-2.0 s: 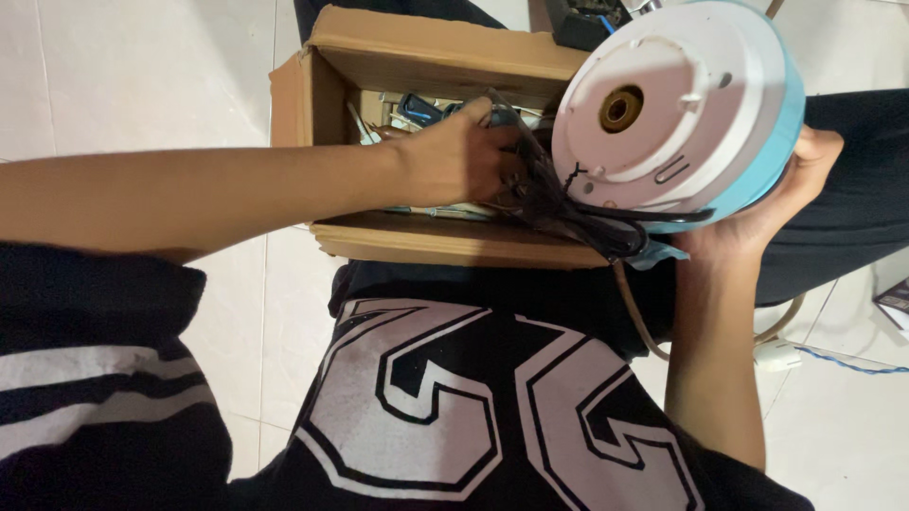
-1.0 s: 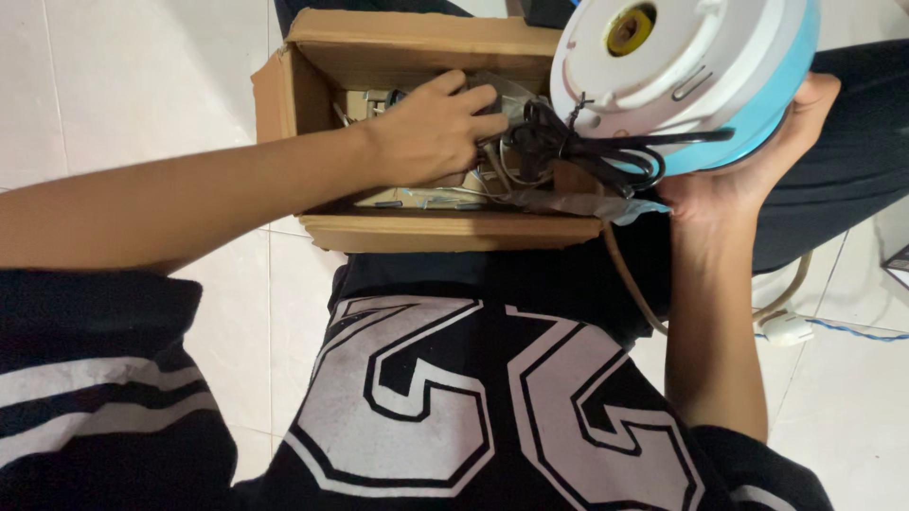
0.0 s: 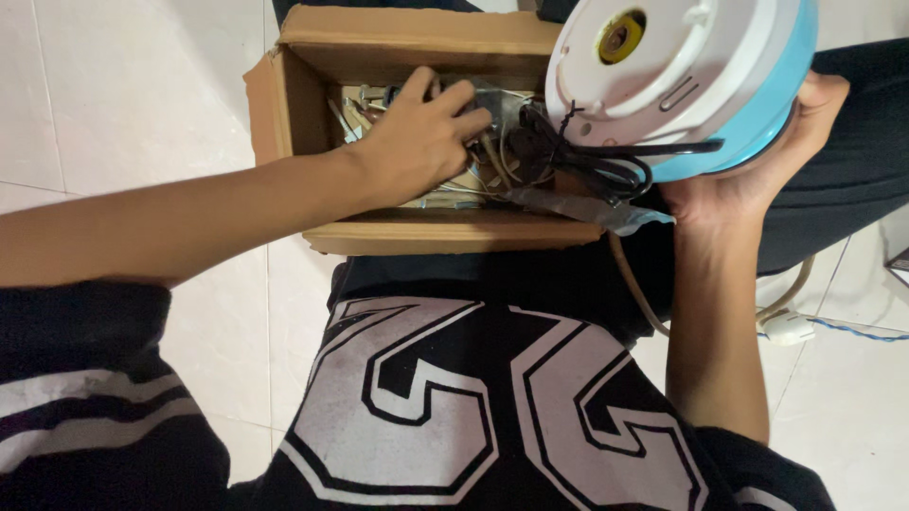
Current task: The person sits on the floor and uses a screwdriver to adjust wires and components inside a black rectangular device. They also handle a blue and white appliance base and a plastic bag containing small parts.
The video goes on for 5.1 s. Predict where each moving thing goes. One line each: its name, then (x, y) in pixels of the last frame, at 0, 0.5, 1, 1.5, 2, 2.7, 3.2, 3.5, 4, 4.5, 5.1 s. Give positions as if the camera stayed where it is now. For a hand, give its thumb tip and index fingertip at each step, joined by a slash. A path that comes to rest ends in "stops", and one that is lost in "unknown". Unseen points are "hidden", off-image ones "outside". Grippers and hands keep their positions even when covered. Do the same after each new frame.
blue and white appliance base: (682, 78) (688, 70) (721, 102) (717, 89) (717, 93) (707, 88) (740, 48) (741, 45) (736, 49) (739, 50) (734, 29)
clear plastic parts bag: (506, 142) (501, 141) (514, 139) (526, 139) (520, 130) (529, 122) (557, 126) (551, 112) (550, 102) (564, 113) (579, 114)
left hand: (435, 164)/(427, 159) (444, 163)/(435, 165) (441, 160)/(438, 160) (445, 176)/(454, 171) (437, 149)/(442, 144) (447, 155)/(455, 152) (500, 158)/(490, 139) (494, 142)/(478, 134) (501, 141)/(495, 138) (507, 139)/(499, 138) (513, 158)/(522, 175)
right hand: (806, 73)/(737, 64) (811, 74)/(749, 72) (867, 123)/(819, 85) (874, 103)/(818, 70) (870, 116)/(822, 93) (860, 104)/(817, 91) outside/(847, 6) (908, 61)/(835, 22) (908, 55)/(830, 45) (901, 67)/(853, 46) (692, 216)/(873, 62)

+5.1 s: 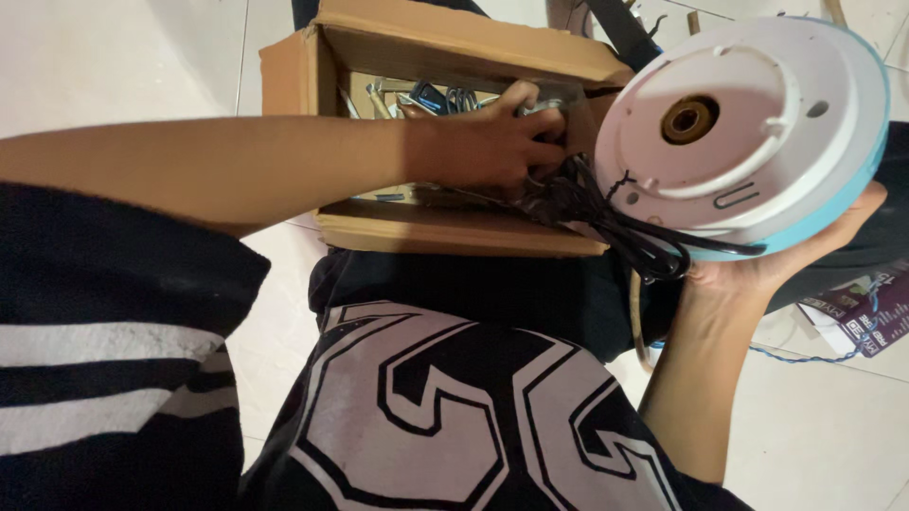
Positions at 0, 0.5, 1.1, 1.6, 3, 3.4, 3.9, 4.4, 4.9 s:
blue and white appliance base: (741, 138) (727, 147) (714, 148) (593, 200) (549, 209) stops
clear plastic parts bag: (557, 150) (550, 158) (544, 161) hidden (628, 326) stops
black open power strip: (622, 28) (622, 28) (622, 28) (622, 28) (622, 28) (622, 28) outside hidden hidden
small black-handled screwdriver: hidden hidden hidden hidden (849, 27) (701, 96) (689, 90) outside (878, 240)
left hand: (497, 184)/(503, 201) (493, 186)/(480, 193) (501, 200)/(501, 209) (414, 138)/(415, 119) (745, 24)/(729, 47) (546, 50)/(520, 46) (585, 85)/(582, 89) outside outside
right hand: (669, 269)/(810, 169) (731, 228)/(816, 157) (714, 259)/(800, 163) (692, 235)/(734, 208) (776, 17)/(885, 63) (648, 86)/(691, 97) (638, 90)/(662, 111) outside (767, 242)/(844, 274)

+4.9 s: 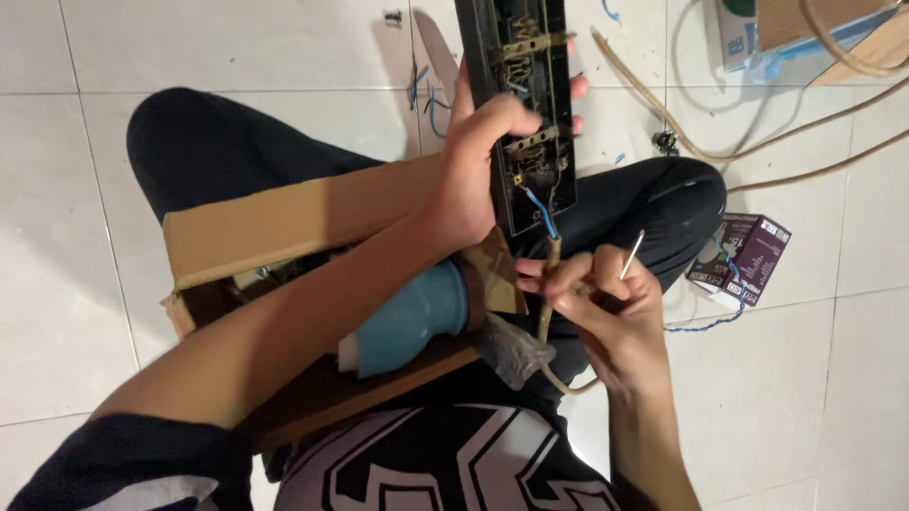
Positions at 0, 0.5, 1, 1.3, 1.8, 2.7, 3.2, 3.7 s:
black open power strip: (523, 97) (494, 103) (497, 104) (496, 106) (486, 106) (482, 114) stops
small black-handled screwdriver: (623, 270) (606, 257) (601, 246) (598, 238) (591, 225) (658, 178) (655, 162) (583, 233)
tiny metal screw: hidden hidden (529, 263) (543, 224) (503, 191) (500, 194) stops
left hand: (529, 111)/(530, 34) (499, 69)/(530, 45) (469, 51)/(532, 55) (439, 51)/(528, 48) (448, 52)/(532, 52) (443, 57)/(536, 63) (426, 59)/(533, 57) (436, 61)/(531, 64)
right hand: (559, 289)/(614, 296) (533, 284)/(594, 286) (536, 266)/(596, 290) (560, 227)/(612, 273) (524, 190)/(569, 240) (573, 179)/(620, 223) (671, 184)/(688, 174) (629, 249)/(629, 232)

